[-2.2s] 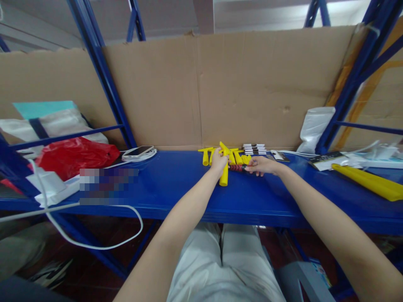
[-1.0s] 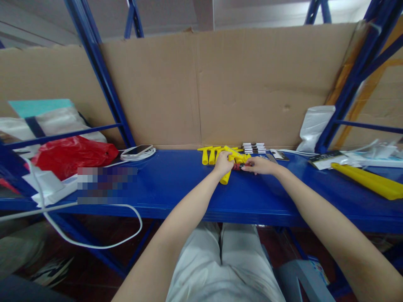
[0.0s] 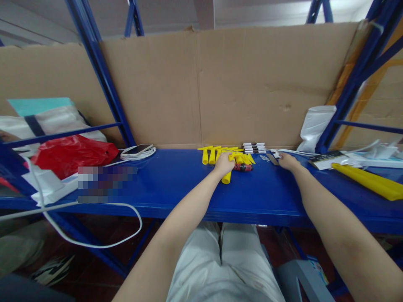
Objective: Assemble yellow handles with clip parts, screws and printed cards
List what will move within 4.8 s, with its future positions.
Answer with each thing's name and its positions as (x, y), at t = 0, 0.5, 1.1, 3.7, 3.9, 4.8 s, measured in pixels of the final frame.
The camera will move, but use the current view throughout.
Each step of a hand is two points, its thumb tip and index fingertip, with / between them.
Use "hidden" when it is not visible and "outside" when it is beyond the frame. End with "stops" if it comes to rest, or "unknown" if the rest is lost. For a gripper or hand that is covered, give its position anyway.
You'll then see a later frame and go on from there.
yellow scraper handle: (228, 171) (228, 171) (228, 171) (219, 154) (223, 155) hidden
black and white printed card: (281, 150) (281, 148) (261, 143) (243, 149) (240, 150) (234, 152)
left hand: (232, 160)/(233, 154) (232, 160)/(234, 154) (232, 160)/(235, 154) (206, 143)/(206, 146) (209, 144)/(208, 147) unknown

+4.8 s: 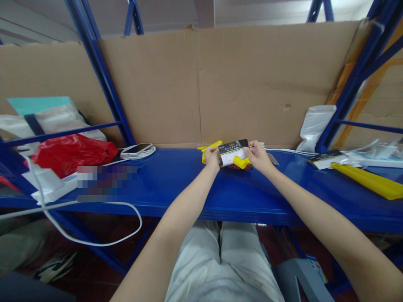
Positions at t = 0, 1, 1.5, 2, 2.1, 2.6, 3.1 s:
yellow scraper handle: hidden (249, 171) (257, 171) (250, 167) (249, 166) (242, 159) (239, 159)
black and white printed card: (234, 152) (241, 145) (239, 151) (233, 151) stops
right hand: (242, 148)/(248, 148) (252, 143)/(257, 144) (250, 146)/(253, 146) (245, 151)/(245, 148) (242, 154)/(242, 150) (240, 160)/(234, 155) (242, 161)/(236, 158)

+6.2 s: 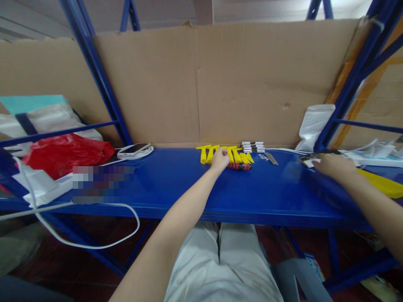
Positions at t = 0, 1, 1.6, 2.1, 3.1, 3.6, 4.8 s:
yellow scraper handle: (372, 179) (349, 175) stops
black and white printed card: (312, 160) (320, 159) stops
yellow scraper handle: (230, 155) (230, 155) (227, 152) (229, 146) (245, 152) (237, 155) (232, 158)
left hand: (226, 156)/(228, 152) (237, 163)/(236, 164) (227, 154)/(230, 149) (224, 150)/(226, 143) (239, 160)/(239, 152) (235, 159)/(233, 155) (235, 159)/(232, 156)
right hand: (312, 160)/(316, 162) (243, 158)/(239, 157) (241, 160)/(239, 164) (241, 159)/(238, 156) (259, 142)/(259, 138) (245, 148)/(239, 144) (264, 154)/(275, 156)

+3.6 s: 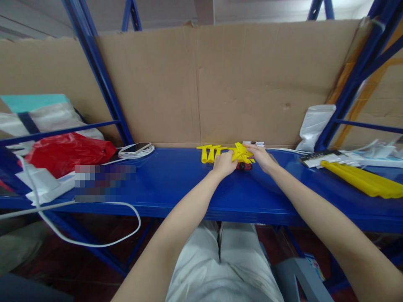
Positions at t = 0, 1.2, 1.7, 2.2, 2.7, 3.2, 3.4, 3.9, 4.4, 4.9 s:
metal scraper blade: hidden (271, 157) (269, 155) (255, 152) (238, 148) (239, 148) stops
right hand: (246, 148)/(240, 144) (265, 154)/(276, 156) (264, 156)/(276, 157) unknown

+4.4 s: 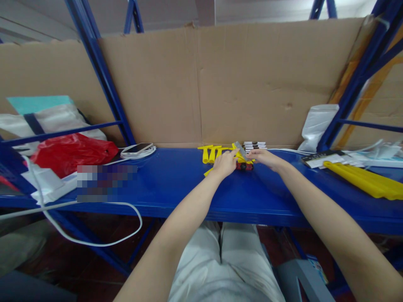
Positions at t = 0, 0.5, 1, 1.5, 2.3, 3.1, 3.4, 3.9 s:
metal scraper blade: (242, 151) (243, 149) (244, 150) (245, 150) (254, 157) (248, 157) stops
left hand: (236, 158)/(238, 148) (238, 158)/(242, 150) (238, 159)/(243, 150) (239, 160)/(243, 150) (246, 162)/(251, 153) (237, 160)/(241, 152) stops
right hand: (245, 156)/(248, 159) (244, 153)/(247, 155) (244, 154)/(248, 156) (245, 156)/(249, 157) (248, 150)/(249, 152) (254, 159)/(255, 161) (258, 159)/(258, 160) (263, 153)/(262, 154)

